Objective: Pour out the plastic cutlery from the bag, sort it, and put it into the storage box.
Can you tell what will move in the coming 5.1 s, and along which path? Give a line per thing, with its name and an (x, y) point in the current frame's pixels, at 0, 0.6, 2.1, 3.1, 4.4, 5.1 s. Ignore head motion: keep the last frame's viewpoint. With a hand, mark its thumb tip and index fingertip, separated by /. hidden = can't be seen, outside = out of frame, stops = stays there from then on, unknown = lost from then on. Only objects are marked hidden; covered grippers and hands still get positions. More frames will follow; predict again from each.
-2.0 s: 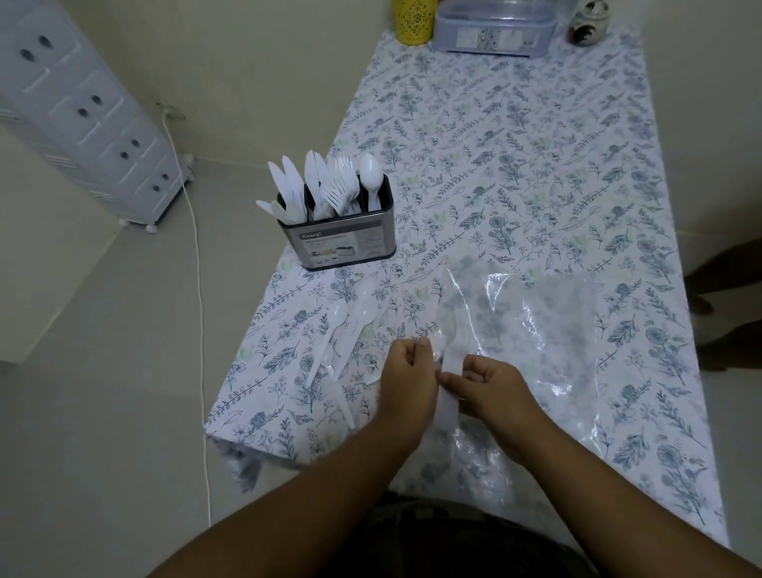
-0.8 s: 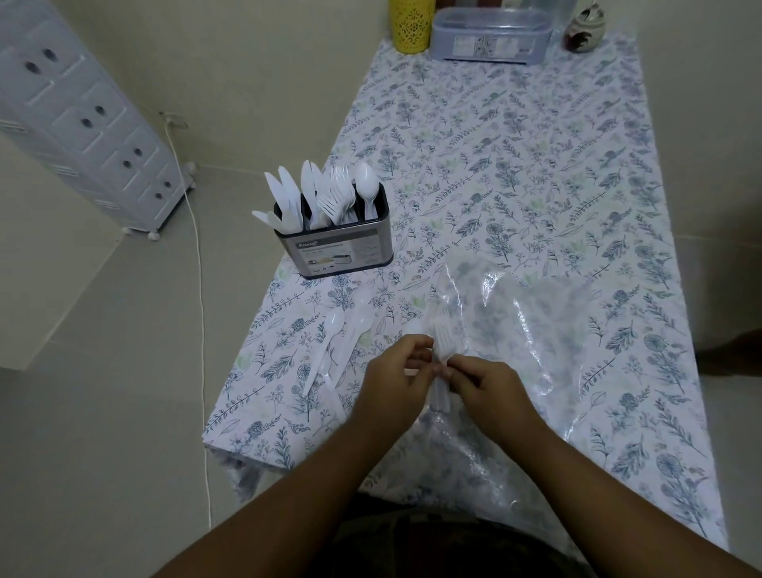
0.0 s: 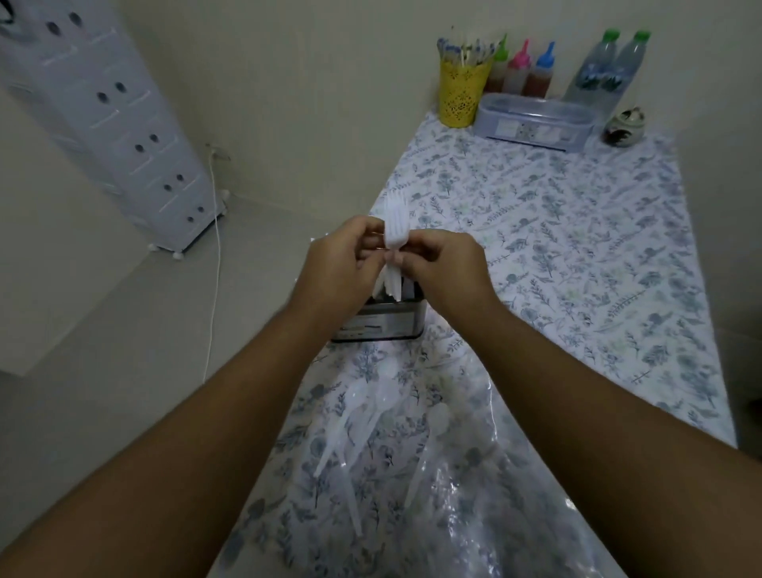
bunch of white plastic forks: (396, 244) (384, 267) stops
white plastic spoon: (425, 450) (425, 450) (451, 489) (503, 519) (467, 496) (491, 522)
white plastic spoon: (338, 425) (338, 425) (344, 434) (457, 454) hidden hidden
white plastic spoon: (371, 423) (371, 423) (371, 423) (371, 423) (466, 494) hidden
left hand: (386, 251)/(386, 226) (361, 281)/(366, 259) (328, 472)/(336, 460) (443, 472)/(450, 461) (462, 495)/(464, 489) (387, 424)/(376, 413)
right hand: (393, 256)/(391, 239) (397, 290)/(403, 288) (440, 459)/(432, 462) (486, 470)/(481, 471) (465, 453)/(451, 449) (476, 471)/(467, 468)

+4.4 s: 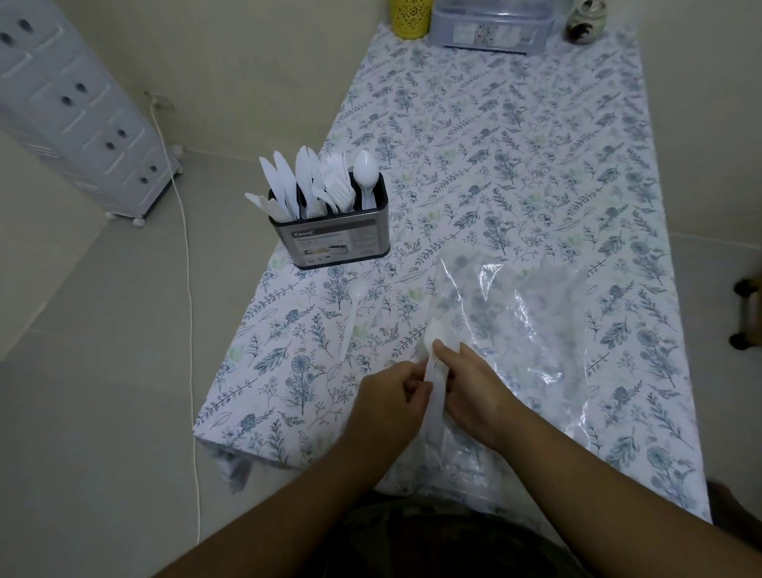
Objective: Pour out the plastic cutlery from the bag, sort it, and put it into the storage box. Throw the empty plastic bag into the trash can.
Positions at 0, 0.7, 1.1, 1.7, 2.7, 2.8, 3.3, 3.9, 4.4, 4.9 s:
clear plastic bag: (506, 364) (506, 364) (506, 364) (506, 364) (506, 364) (506, 364) (506, 364) (506, 364) (497, 373) (494, 375)
white plastic spoon: (437, 381) (460, 401) (445, 386) (438, 376) (421, 299) (407, 236) (372, 169) hidden hidden hidden
white plastic spoon: (351, 316) (352, 315) (414, 344) (438, 374) hidden hidden hidden hidden hidden hidden
left hand: (431, 378)/(433, 374) (361, 334)/(349, 325) (398, 368)/(407, 352) (423, 365)/(427, 354) (413, 295)/(417, 265) (397, 234)/(396, 194) (361, 161)/(358, 135) (457, 371)/(454, 324) (463, 356)/(459, 267) (421, 336)/(407, 316)
right hand: (432, 344)/(421, 346) (445, 362)/(438, 362) (449, 366)/(437, 356) (432, 357)/(426, 345) (423, 305)/(416, 282) (411, 245)/(404, 220) (378, 185)/(381, 175) (516, 370)/(530, 329) (505, 359)/(534, 299) (557, 371)/(569, 361)

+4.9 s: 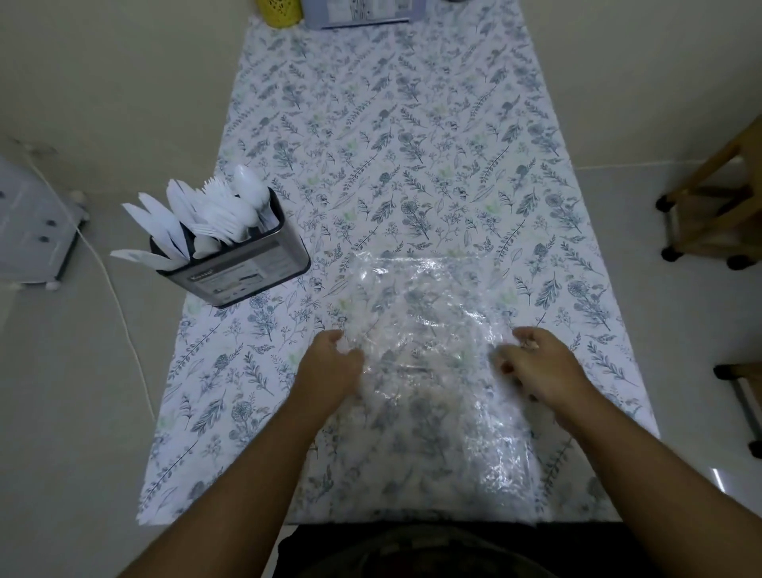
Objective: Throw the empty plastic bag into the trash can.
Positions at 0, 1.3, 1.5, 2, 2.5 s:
clear plastic bag: (426, 381) (569, 565) hidden outside outside
left hand: (358, 349)/(342, 330) (389, 355)/(382, 350) (464, 339)/(452, 301) outside (646, 557)/(631, 545)
right hand: (498, 349)/(509, 333) (530, 440)/(516, 388) (611, 451)/(599, 428) outside (637, 577)/(647, 572)

